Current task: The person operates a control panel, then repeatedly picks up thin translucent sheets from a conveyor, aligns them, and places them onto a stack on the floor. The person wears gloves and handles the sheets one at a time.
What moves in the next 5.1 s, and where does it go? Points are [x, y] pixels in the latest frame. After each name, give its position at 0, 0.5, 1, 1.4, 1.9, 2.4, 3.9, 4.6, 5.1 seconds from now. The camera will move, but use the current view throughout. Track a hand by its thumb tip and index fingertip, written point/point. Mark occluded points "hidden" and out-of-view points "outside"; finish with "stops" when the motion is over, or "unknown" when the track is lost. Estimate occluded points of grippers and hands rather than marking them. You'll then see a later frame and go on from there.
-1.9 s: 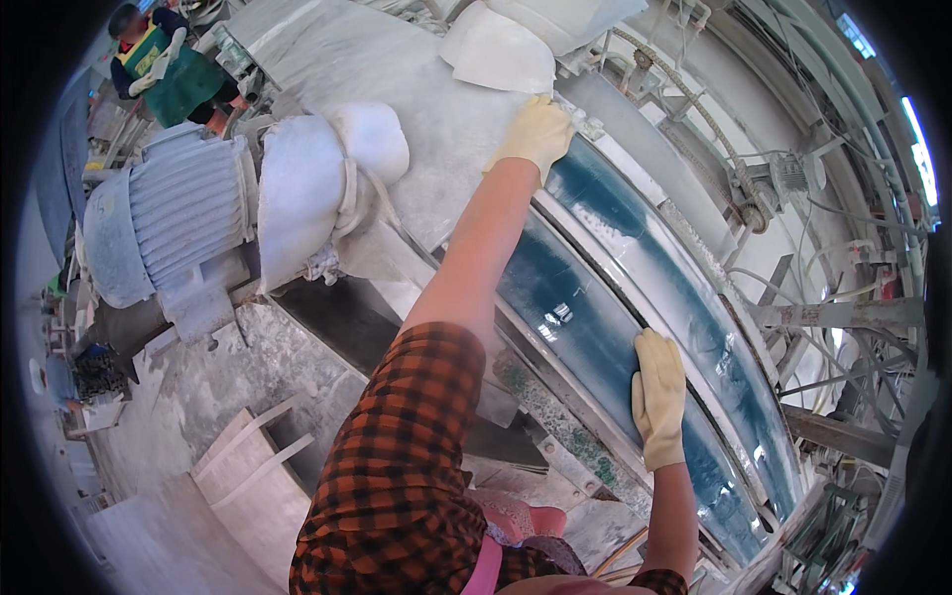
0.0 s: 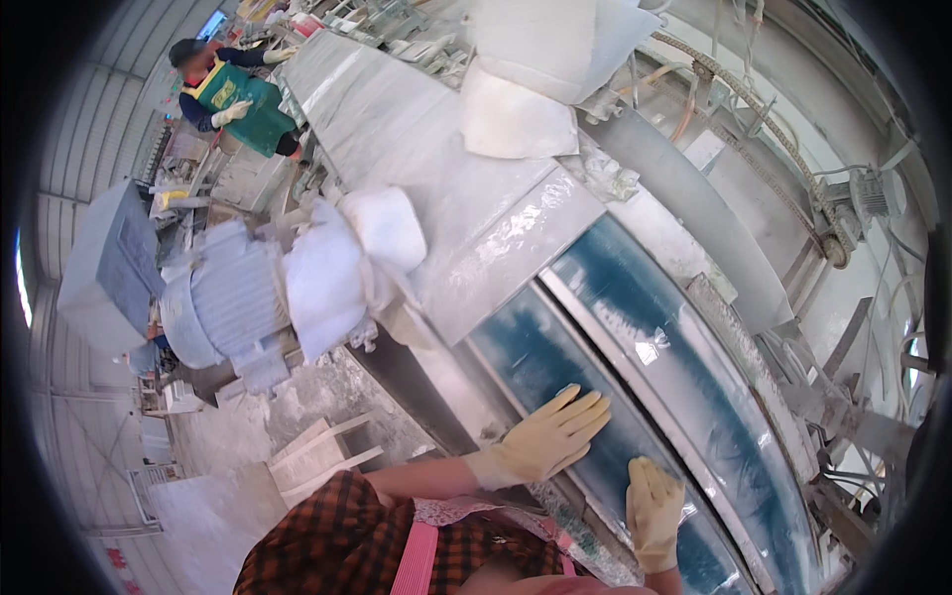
left hand: [588, 450]/[607, 411] [568, 461]/[592, 432] [567, 462]/[594, 434] [571, 460]/[595, 430] [584, 451]/[607, 417] [595, 439]/[617, 407] [608, 429]/[630, 399] stops
right hand: [636, 484]/[635, 469] [615, 503]/[626, 476] [625, 499]/[628, 477] [633, 495]/[631, 475] [643, 489]/[640, 469] [654, 476]/[652, 462] [695, 536]/[718, 525] [690, 543]/[713, 532] [690, 542]/[714, 532]

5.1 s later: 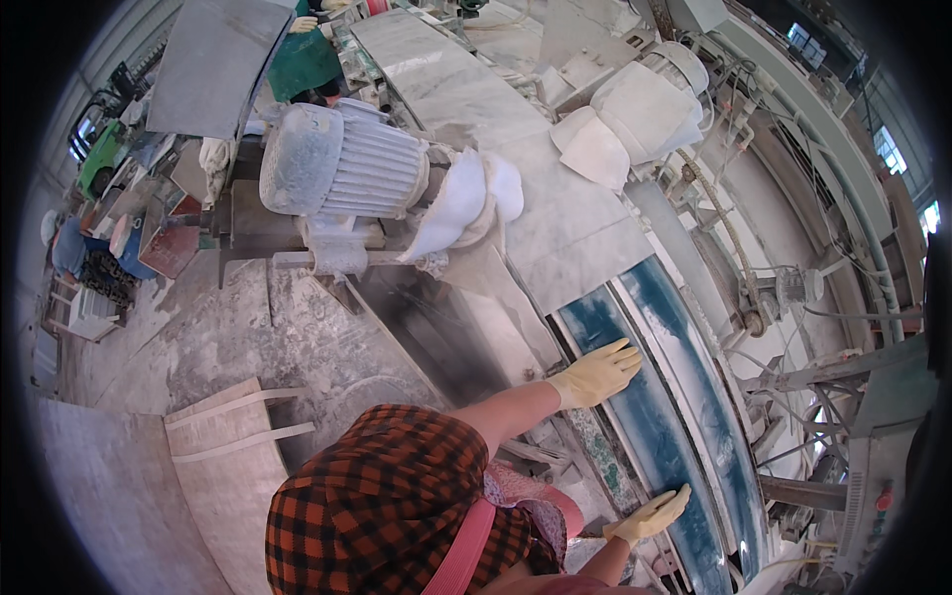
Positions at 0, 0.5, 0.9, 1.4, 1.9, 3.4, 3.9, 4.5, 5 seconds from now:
left hand: [623, 384]/[638, 364] [622, 384]/[637, 364] [621, 384]/[637, 364] [619, 385]/[636, 364] [620, 384]/[634, 366] [651, 260]/[644, 255] [643, 268]/[641, 267] [673, 301]/[670, 282] [545, 327]/[578, 300]

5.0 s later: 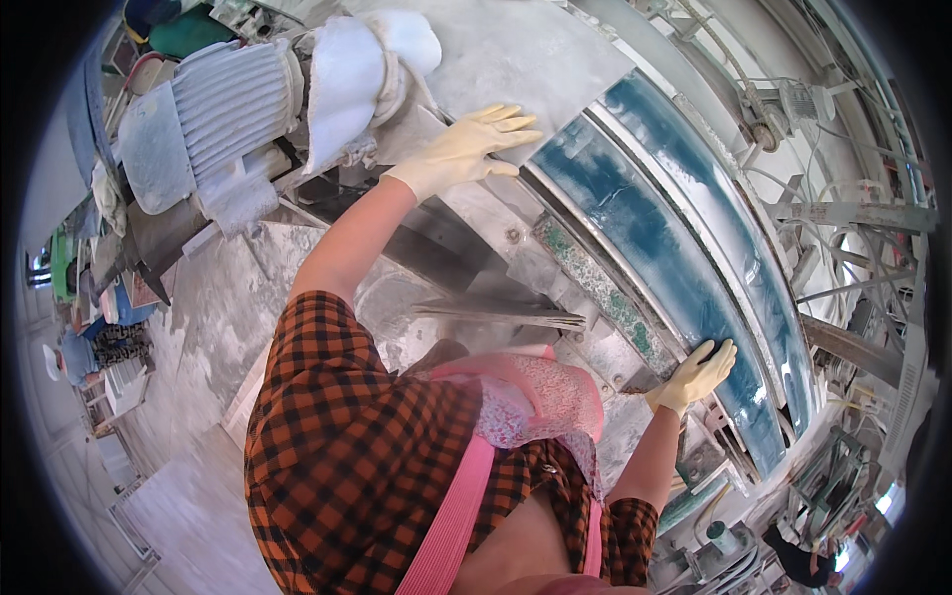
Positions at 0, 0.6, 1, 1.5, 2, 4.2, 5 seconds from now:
large pale grey marble slab: [491, 52] [495, 47] [491, 53] [491, 53] [501, 59] [512, 60] [512, 60]
left hand: [514, 175]/[543, 133] [519, 174]/[542, 139] [628, 273]/[637, 235] [629, 213]/[629, 174] [626, 79]/[618, 62] [673, 328]/[689, 305] [670, 330]/[688, 307]
right hand: [710, 342]/[729, 339] [713, 340]/[729, 340] [713, 335]/[726, 332] [704, 332]/[720, 321] [681, 337]/[701, 316] unknown

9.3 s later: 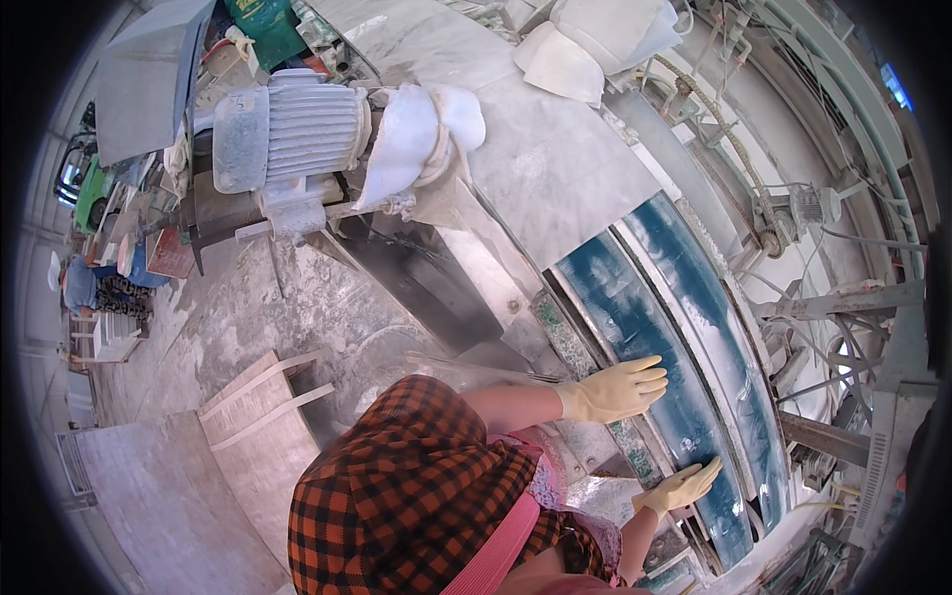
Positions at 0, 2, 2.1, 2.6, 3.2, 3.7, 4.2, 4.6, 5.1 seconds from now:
left hand: [639, 411]/[659, 390] [618, 420]/[636, 405] [618, 420]/[635, 406] [622, 417]/[640, 399] [633, 413]/[652, 391] [640, 395]/[649, 382] [641, 351]/[657, 337] [644, 353]/[661, 341] [631, 390]/[640, 379]

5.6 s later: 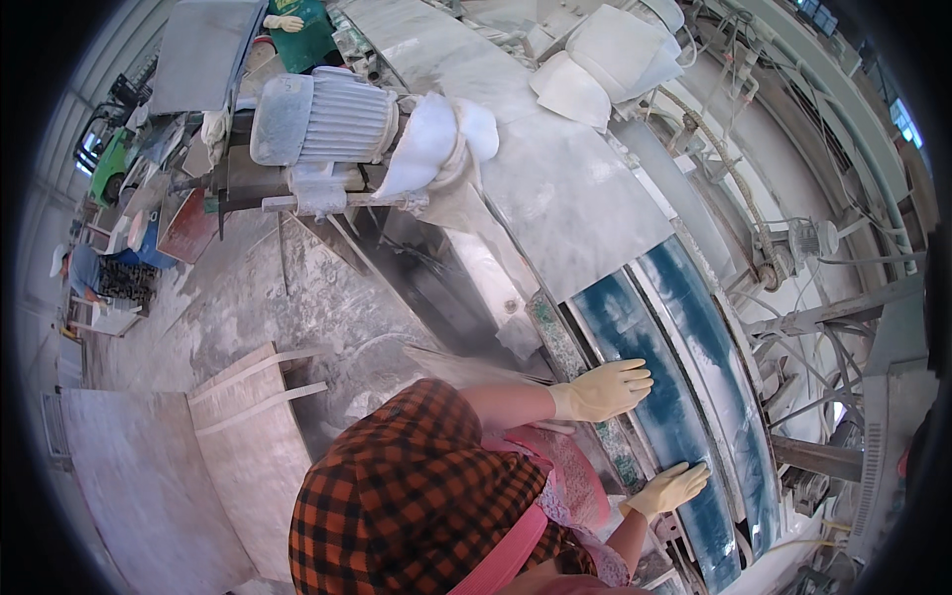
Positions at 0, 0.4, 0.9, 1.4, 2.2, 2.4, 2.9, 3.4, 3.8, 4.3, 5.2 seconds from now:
left hand: [629, 407]/[646, 391] [628, 406]/[645, 389] [628, 403]/[646, 389] [634, 398]/[651, 379] [555, 319]/[590, 300] [562, 320]/[595, 301] [613, 393]/[631, 373] [612, 396]/[629, 378] [659, 247]/[659, 224] [672, 218]/[656, 203] [533, 283]/[560, 249]

